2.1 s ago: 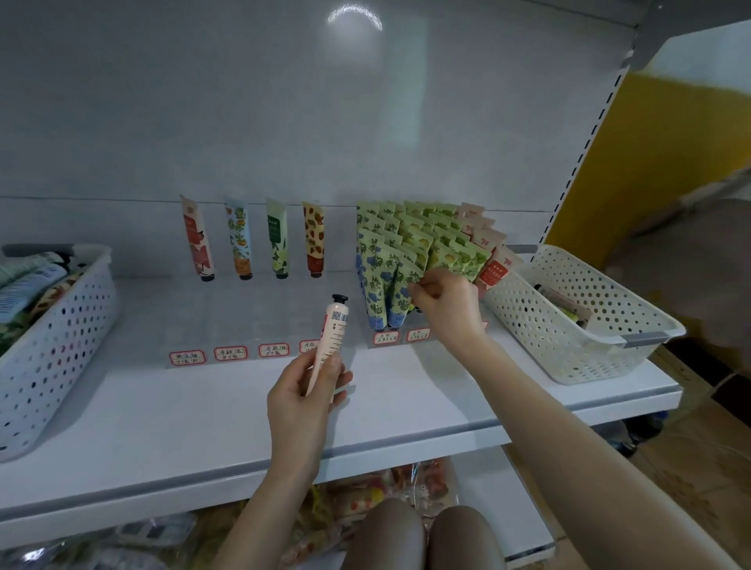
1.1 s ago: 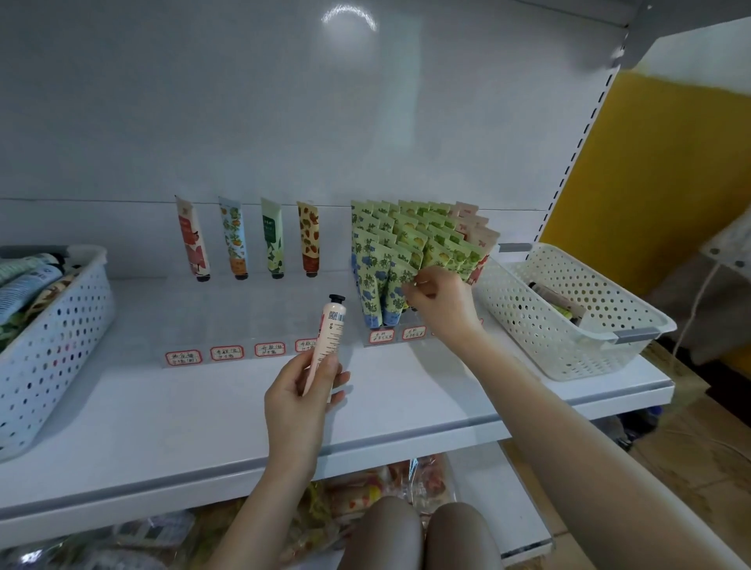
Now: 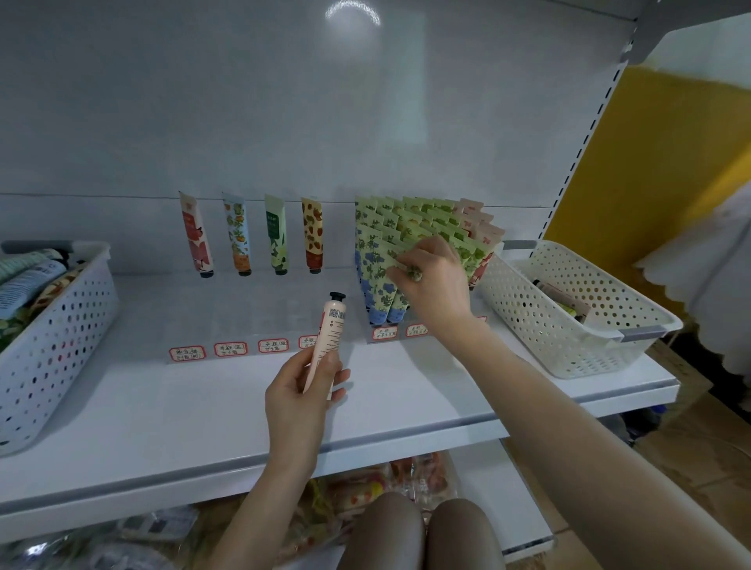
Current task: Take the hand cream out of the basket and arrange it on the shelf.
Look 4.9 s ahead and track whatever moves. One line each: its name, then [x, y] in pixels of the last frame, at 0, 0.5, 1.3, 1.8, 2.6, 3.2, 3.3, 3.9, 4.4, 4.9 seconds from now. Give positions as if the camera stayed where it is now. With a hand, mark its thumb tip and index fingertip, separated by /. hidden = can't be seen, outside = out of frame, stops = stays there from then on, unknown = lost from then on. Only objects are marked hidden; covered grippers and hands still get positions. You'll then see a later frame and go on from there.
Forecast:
pink hand cream tube: [327, 338] [328, 339] [329, 339] [381, 340] [463, 362] [521, 274] [515, 269] [483, 264] [480, 270] [478, 270]
left hand: [330, 351]/[327, 340] [331, 350]/[326, 338] [332, 350]/[327, 340] [378, 354]/[381, 340] [444, 332]/[452, 323] [454, 373]/[440, 371] [454, 373]/[440, 374] [457, 374]/[438, 376] stops
right hand: [394, 265]/[399, 259] [395, 266]/[398, 260] [396, 262]/[396, 256] [410, 274]/[407, 291] [461, 383]/[461, 370] [509, 278]/[522, 275] [503, 271]/[516, 272] [476, 272]/[482, 268] [476, 278]/[481, 273] [473, 278]/[477, 270]

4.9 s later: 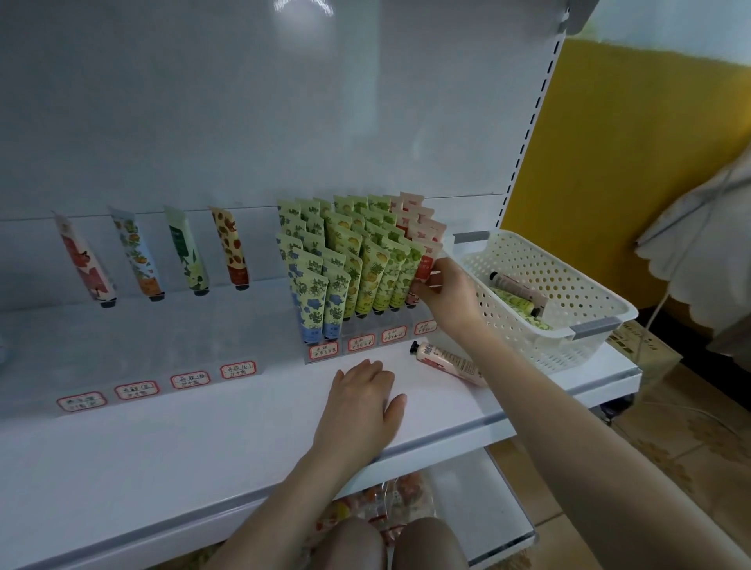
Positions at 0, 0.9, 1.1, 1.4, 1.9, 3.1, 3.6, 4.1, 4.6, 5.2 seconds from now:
pink hand cream tube: [447, 361] [441, 364] [444, 364] [449, 345] [459, 327] [442, 272] stops
right hand: [417, 280]/[423, 270] [446, 367]/[447, 349] [440, 356]/[445, 344] [446, 327]/[447, 329] [445, 319]/[463, 310] [447, 263]/[446, 258] [444, 257]/[449, 251] [445, 255]/[449, 252] [443, 253]/[445, 247] [447, 259]/[453, 246]

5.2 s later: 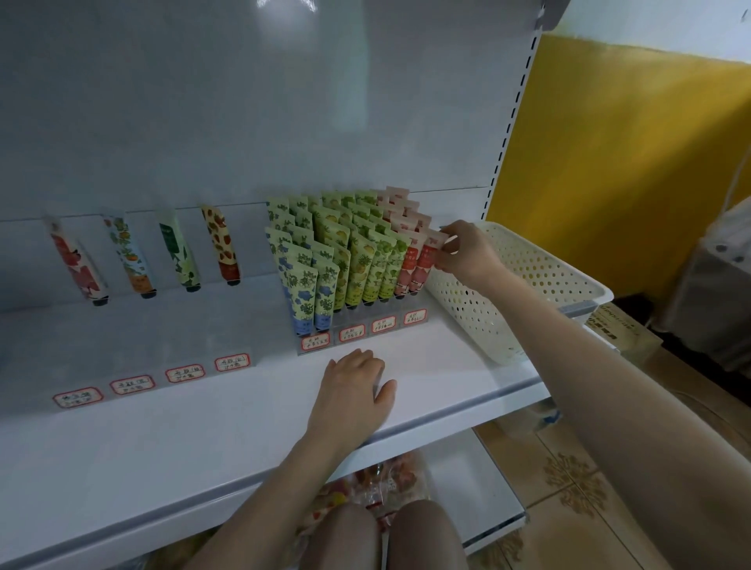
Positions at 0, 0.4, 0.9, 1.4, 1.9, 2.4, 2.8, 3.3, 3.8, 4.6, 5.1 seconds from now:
pink hand cream tube: [513, 281] [513, 281] [513, 281] [513, 281] [518, 275] [510, 270] [513, 262] [556, 205] [485, 252] [377, 361] [365, 360]
pink hand cream tube: hidden hidden hidden [509, 308] [509, 308] [505, 314] [510, 313] [553, 255] [376, 252] [309, 402] [317, 397]
green hand cream tube: hidden hidden [510, 301] [510, 301] [510, 301] [516, 307] [520, 302] [552, 244] [334, 242] [273, 389] [284, 381]
left hand: [391, 373]/[380, 375] [389, 374]/[378, 377] [423, 334]/[417, 310] [504, 277]/[491, 268] [498, 307]/[506, 287] [485, 310]/[501, 294] [486, 315]/[493, 300] [516, 257]/[517, 247] [397, 268]/[382, 261] [347, 407]/[350, 385] [358, 404]/[342, 382]
right hand: [432, 249]/[438, 237] [434, 249]/[442, 231] [517, 236]/[519, 224] [549, 267]/[554, 269] [520, 276]/[536, 278] [514, 285]/[516, 277] [539, 260]/[531, 270] [599, 199]/[588, 200] [534, 237]/[536, 237] [405, 317]/[390, 321] [366, 351]/[361, 356]

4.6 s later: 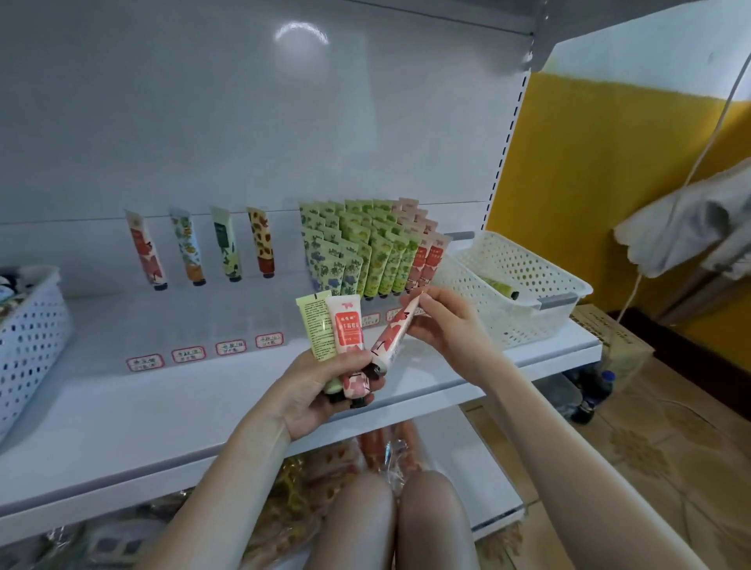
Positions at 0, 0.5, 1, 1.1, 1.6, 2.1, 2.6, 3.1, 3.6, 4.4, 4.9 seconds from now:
pink hand cream tube: [395, 331] [385, 331] [437, 280] [446, 267] [426, 264] [423, 264] stops
pink hand cream tube: [350, 347] [353, 347] [343, 338] [345, 338] [343, 332] [345, 333] stops
left hand: [375, 358]/[375, 348] [381, 363]/[368, 345] [361, 352]/[354, 341] [362, 351]/[354, 339] [358, 346]/[351, 336] [360, 346]/[353, 334] stops
right hand: [418, 297]/[406, 299] [386, 325]/[382, 328] [435, 286]/[436, 280] [444, 273]/[447, 264] [429, 268]/[428, 260] [429, 267]/[425, 261] [427, 268]/[425, 262] [426, 269]/[424, 262] [427, 276]/[426, 268] [427, 276]/[421, 269] [418, 278]/[420, 274]

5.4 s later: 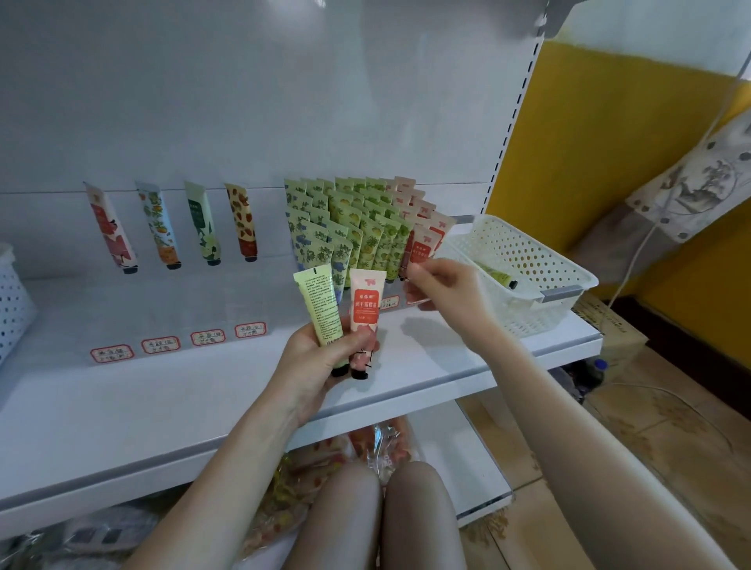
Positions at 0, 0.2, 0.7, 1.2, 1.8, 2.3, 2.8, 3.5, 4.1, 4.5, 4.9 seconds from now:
pink hand cream tube: [365, 320] [383, 326] [452, 286] [450, 247] [438, 248] [436, 248] [438, 249] [447, 237] stops
green hand cream tube: [324, 314] [343, 316] [349, 320] [349, 316] [351, 321] [351, 321] [353, 321] [359, 314] [378, 311] [385, 309] [424, 263]
left hand: [371, 331]/[366, 320] [385, 334]/[382, 323] [375, 332]/[364, 320] [360, 326]/[363, 324] [364, 335]/[354, 316] [364, 336]/[353, 316] [363, 337]/[353, 317] [369, 327]/[360, 307] [363, 331]/[361, 313] [373, 335]/[369, 319] [372, 360]/[350, 365]
right hand: [410, 266]/[406, 278] [392, 290]/[391, 298] [460, 272]/[466, 280] [465, 234]/[464, 237] [448, 237]/[444, 238] [446, 242]/[440, 241] [449, 245]/[441, 241] [468, 231]/[458, 234] [396, 288]/[392, 297] [394, 305]/[395, 311] [431, 255]/[434, 269]

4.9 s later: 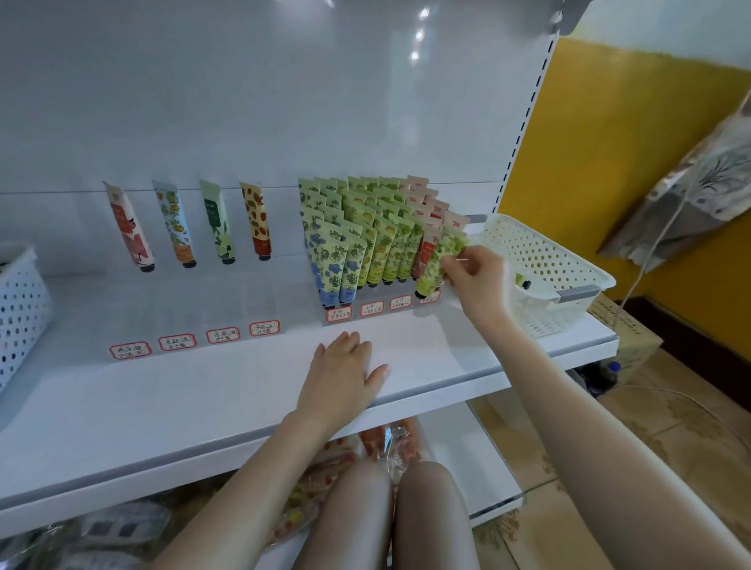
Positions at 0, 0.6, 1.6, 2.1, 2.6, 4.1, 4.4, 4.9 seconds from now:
green hand cream tube: [438, 262] [415, 259] stops
green hand cream tube: [519, 280] [519, 280] [519, 280] [519, 280] [519, 280] [507, 265] [508, 223] [582, 177]
green hand cream tube: hidden hidden hidden hidden hidden [515, 299] [511, 290] [506, 282]
left hand: [384, 359]/[363, 364] [383, 359]/[361, 364] [384, 361]/[362, 366] [383, 360]/[364, 368] [477, 281]/[467, 278] [503, 305]/[485, 293] [495, 301]/[481, 296] [504, 287]/[487, 283]
right hand: [445, 255]/[448, 268] [424, 256]/[426, 266] [426, 256]/[424, 267] [426, 260]/[428, 261] [538, 220]/[540, 217] [515, 278]/[515, 272] [511, 245]/[519, 237] [551, 209]/[561, 201]

